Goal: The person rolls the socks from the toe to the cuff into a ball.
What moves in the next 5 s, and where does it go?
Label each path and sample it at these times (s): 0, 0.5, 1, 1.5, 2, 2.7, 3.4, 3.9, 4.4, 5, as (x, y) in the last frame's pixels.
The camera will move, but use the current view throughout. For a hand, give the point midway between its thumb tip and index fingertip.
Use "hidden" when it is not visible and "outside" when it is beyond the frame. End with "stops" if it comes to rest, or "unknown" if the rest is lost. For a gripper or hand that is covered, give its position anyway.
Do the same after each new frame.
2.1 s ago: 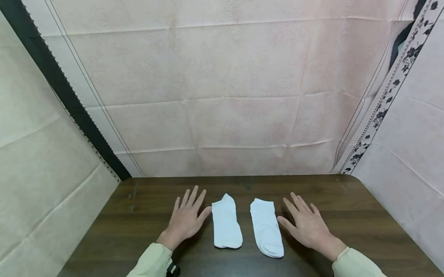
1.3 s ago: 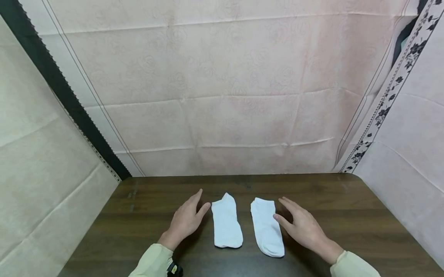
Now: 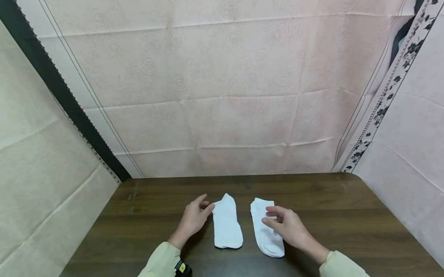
left hand: (208, 200) (211, 200) (213, 200) (214, 203) (214, 208) (213, 209) (213, 208) (214, 206) (216, 201) (220, 199)
right hand: (262, 215) (256, 218) (248, 224) (242, 227) (238, 231) (237, 234) (237, 234) (238, 235) (239, 232) (245, 229)

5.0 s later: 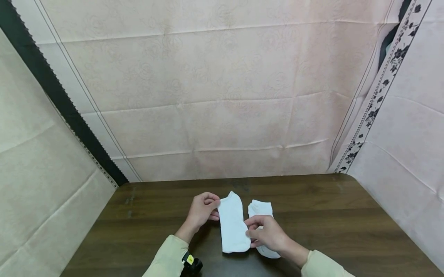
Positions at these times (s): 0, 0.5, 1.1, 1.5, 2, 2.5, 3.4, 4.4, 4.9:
white ankle sock: (232, 223) (238, 222) (244, 222) (251, 222) (260, 222) (263, 224) stops
white ankle sock: (262, 211) (262, 211) (262, 211) (262, 211) (262, 211) (262, 211) (262, 211) (269, 255) (269, 253)
left hand: (218, 201) (223, 200) (230, 199) (237, 200) (245, 201) (250, 203) (251, 207) (264, 247) (264, 255)
right hand: (243, 230) (249, 230) (257, 229) (263, 229) (270, 230) (274, 233) (275, 234) (270, 253) (269, 258)

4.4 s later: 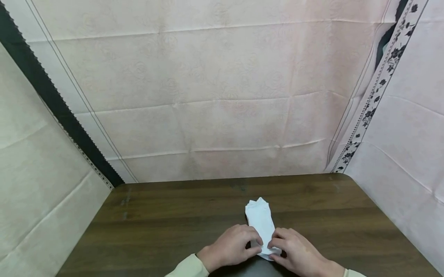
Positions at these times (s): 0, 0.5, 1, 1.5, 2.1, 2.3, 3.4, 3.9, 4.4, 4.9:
white ankle sock: (266, 257) (265, 255) (264, 255) (263, 253) (263, 251) (263, 250) (264, 252) (263, 250) (265, 250) (267, 247)

